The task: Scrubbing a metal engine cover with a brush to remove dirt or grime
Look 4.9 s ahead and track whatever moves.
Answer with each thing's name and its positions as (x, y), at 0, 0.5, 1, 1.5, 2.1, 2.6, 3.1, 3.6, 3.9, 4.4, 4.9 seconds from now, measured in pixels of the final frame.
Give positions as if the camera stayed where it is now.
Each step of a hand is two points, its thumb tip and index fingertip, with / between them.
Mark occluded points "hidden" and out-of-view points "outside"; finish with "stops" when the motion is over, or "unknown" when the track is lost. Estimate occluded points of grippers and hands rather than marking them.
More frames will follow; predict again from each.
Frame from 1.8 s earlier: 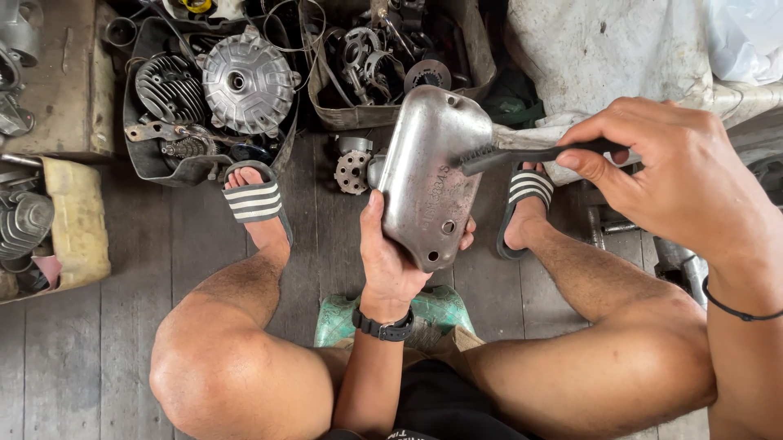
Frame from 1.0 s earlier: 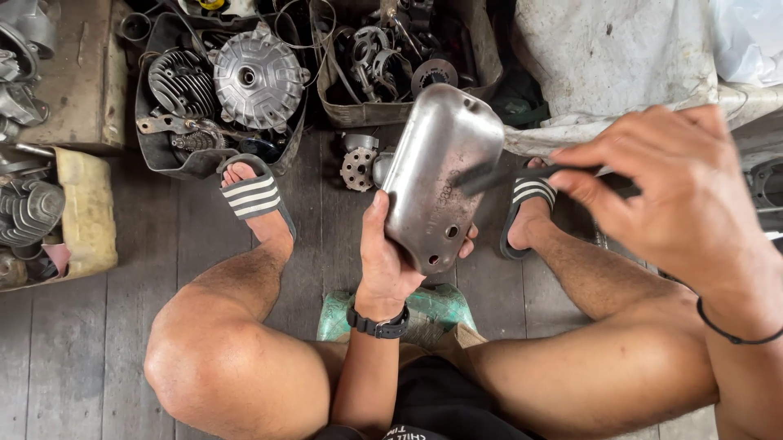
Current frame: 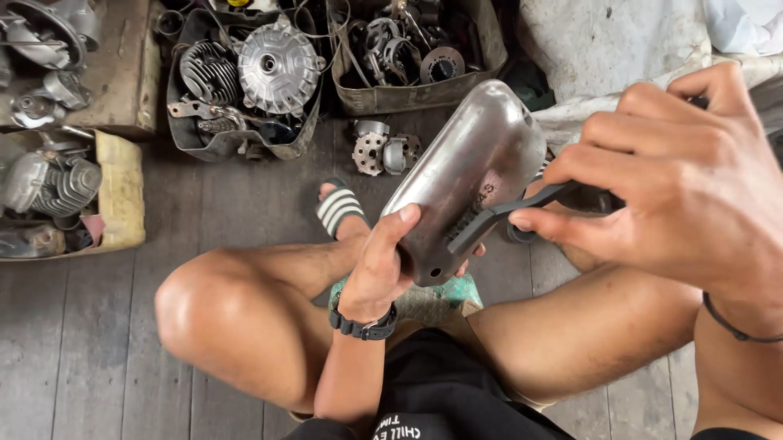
silver metal engine cover: (466, 178) (446, 180) (466, 25) outside (423, 23) (426, 17) (433, 16) (435, 24) stops
black-handled wire brush: (544, 197) (528, 192) (543, 28) outside (483, 5) outside outside outside outside outside outside
left hand: (417, 205)/(477, 200) (396, 209)/(456, 231) (432, 27)/(475, 96) outside (365, 8)/(439, 35) (380, 3)/(444, 30) (386, 3)/(452, 34) (389, 9)/(454, 36) (389, 3)/(457, 26) (388, 4)/(454, 32) (388, 6)/(448, 34)
right hand: (502, 210)/(564, 182) (498, 209)/(571, 171) (545, 14)/(595, 12) outside outside outside outside outside outside outside outside

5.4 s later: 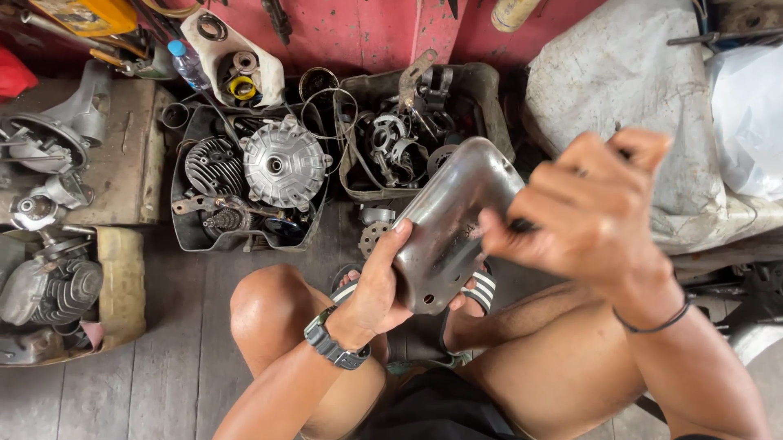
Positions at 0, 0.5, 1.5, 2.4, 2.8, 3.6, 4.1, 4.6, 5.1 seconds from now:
black-handled wire brush: (515, 227) (525, 224) (533, 208) (532, 210) (539, 199) (514, 221) (522, 219) (548, 191) (534, 210)
right hand: (486, 210)/(532, 219) (497, 202)/(539, 213) (506, 184)/(549, 206) (503, 184)/(541, 203) (519, 167)/(557, 195) (490, 197)/(531, 217) (498, 190)/(540, 216) (526, 149)/(571, 190) (503, 185)/(545, 207)

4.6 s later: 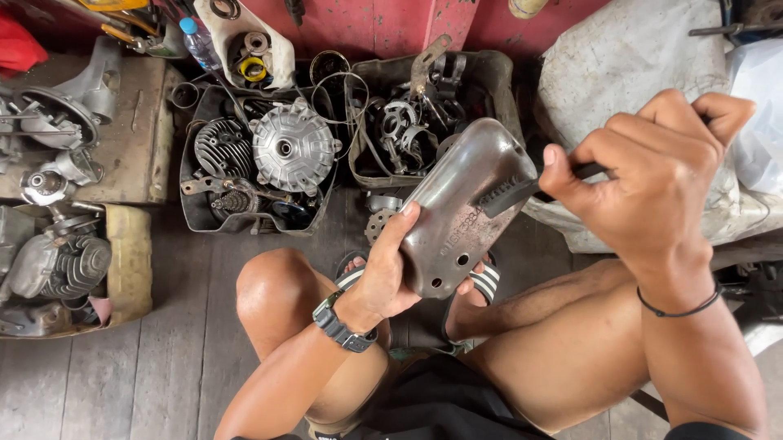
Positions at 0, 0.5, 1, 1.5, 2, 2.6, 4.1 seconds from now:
silver metal engine cover: (466, 205) (471, 207) (482, 208) (525, 242) (606, 271) outside outside
black-handled wire brush: (566, 176) (552, 194) (542, 221) (621, 245) (743, 310) outside outside
left hand: (417, 202)/(475, 205) (423, 202)/(487, 207) (434, 201)/(498, 218) (479, 231)/(541, 257) (568, 241)/(614, 290) outside outside
right hand: (547, 132)/(589, 176) (522, 167)/(562, 192) (509, 190)/(563, 221) (611, 210)/(647, 248) (731, 279)/(765, 319) outside outside

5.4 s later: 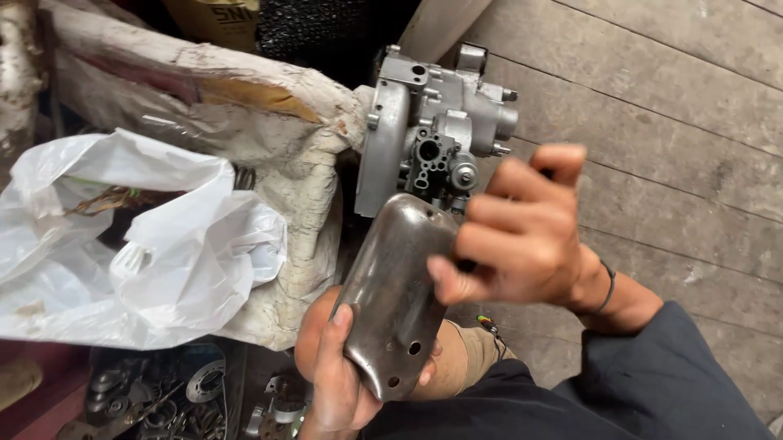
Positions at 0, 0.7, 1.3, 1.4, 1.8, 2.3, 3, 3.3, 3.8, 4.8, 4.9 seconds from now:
silver metal engine cover: (396, 293) (368, 316) (314, 373) (313, 390) outside outside outside outside outside outside outside
black-handled wire brush: (460, 265) (405, 257) (318, 385) (312, 367) outside outside outside outside outside outside outside
left hand: (338, 304)/(426, 293) (312, 329)/(378, 303) (262, 400)/(343, 352) (257, 417)/(339, 384) outside outside outside outside outside outside outside
right hand: (431, 265)/(494, 258) (367, 271)/(432, 264) (279, 400)/(351, 364) (270, 375)/(344, 349) outside outside outside outside outside outside outside

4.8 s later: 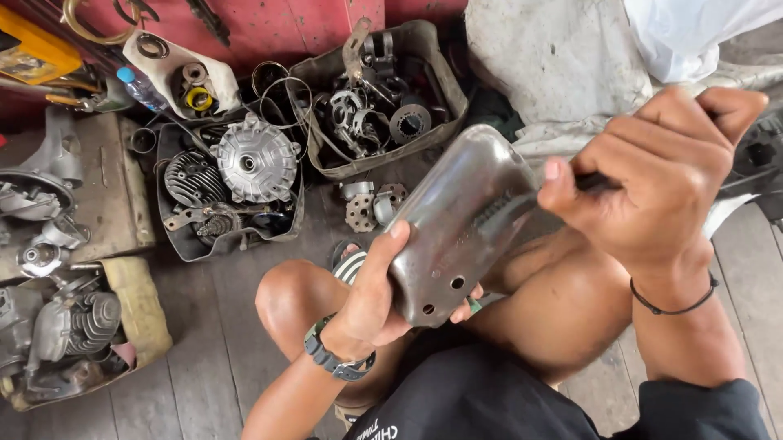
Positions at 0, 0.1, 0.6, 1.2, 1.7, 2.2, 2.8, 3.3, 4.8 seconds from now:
silver metal engine cover: (462, 222) (460, 224) (446, 201) (426, 185) (419, 184) (417, 183) (410, 187) (414, 186) (360, 161)
black-handled wire brush: (575, 186) (539, 227) (513, 213) (516, 140) (497, 134) (495, 134) (465, 186) (469, 179) (428, 184)
left hand: (407, 222)/(475, 222) (408, 222)/(477, 228) (394, 201)/(461, 212) (374, 183)/(438, 173) (371, 179)/(435, 176) (367, 183)/(431, 177) (361, 185)/(434, 199) (363, 187)/(434, 192) (316, 170)/(377, 168)
right hand: (551, 150)/(605, 191) (520, 207)/(563, 225) (483, 185)/(540, 207) (488, 103)/(541, 142) (464, 104)/(518, 135) (464, 104)/(517, 134) (431, 168)/(485, 181) (434, 161)/(486, 177) (450, 188)/(408, 170)

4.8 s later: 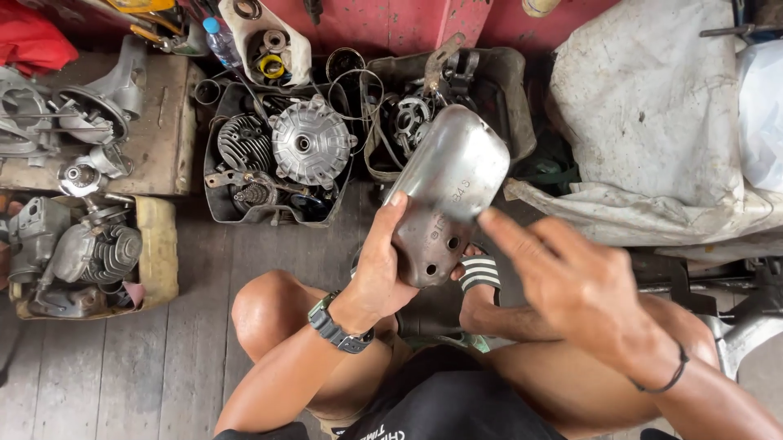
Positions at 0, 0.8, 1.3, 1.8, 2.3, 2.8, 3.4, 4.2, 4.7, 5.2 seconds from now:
silver metal engine cover: (448, 193) (438, 194) (439, 190) (425, 182) (426, 184) (434, 190) (437, 192) (458, 207) (460, 209) (453, 207)
black-handled wire brush: (508, 235) (493, 235) (494, 238) (491, 244) (503, 226) (521, 209) (497, 249) (511, 237) (494, 257) (487, 248)
left hand: (404, 192)/(460, 202) (396, 191)/(447, 193) (395, 187)/(448, 194) (380, 182)/(439, 197) (381, 183)/(441, 186) (392, 186)/(444, 185) (396, 187)/(451, 194) (416, 200)/(470, 199) (421, 204)/(472, 229) (413, 201)/(462, 217)
right hand: (527, 244)/(493, 216) (499, 248)/(479, 207) (481, 261)/(469, 215) (523, 250)/(470, 228) (467, 293)/(485, 200) (536, 220)/(499, 192) (515, 265)/(472, 233) (501, 237)/(486, 229) (476, 267)/(485, 258) (469, 259)/(478, 245)

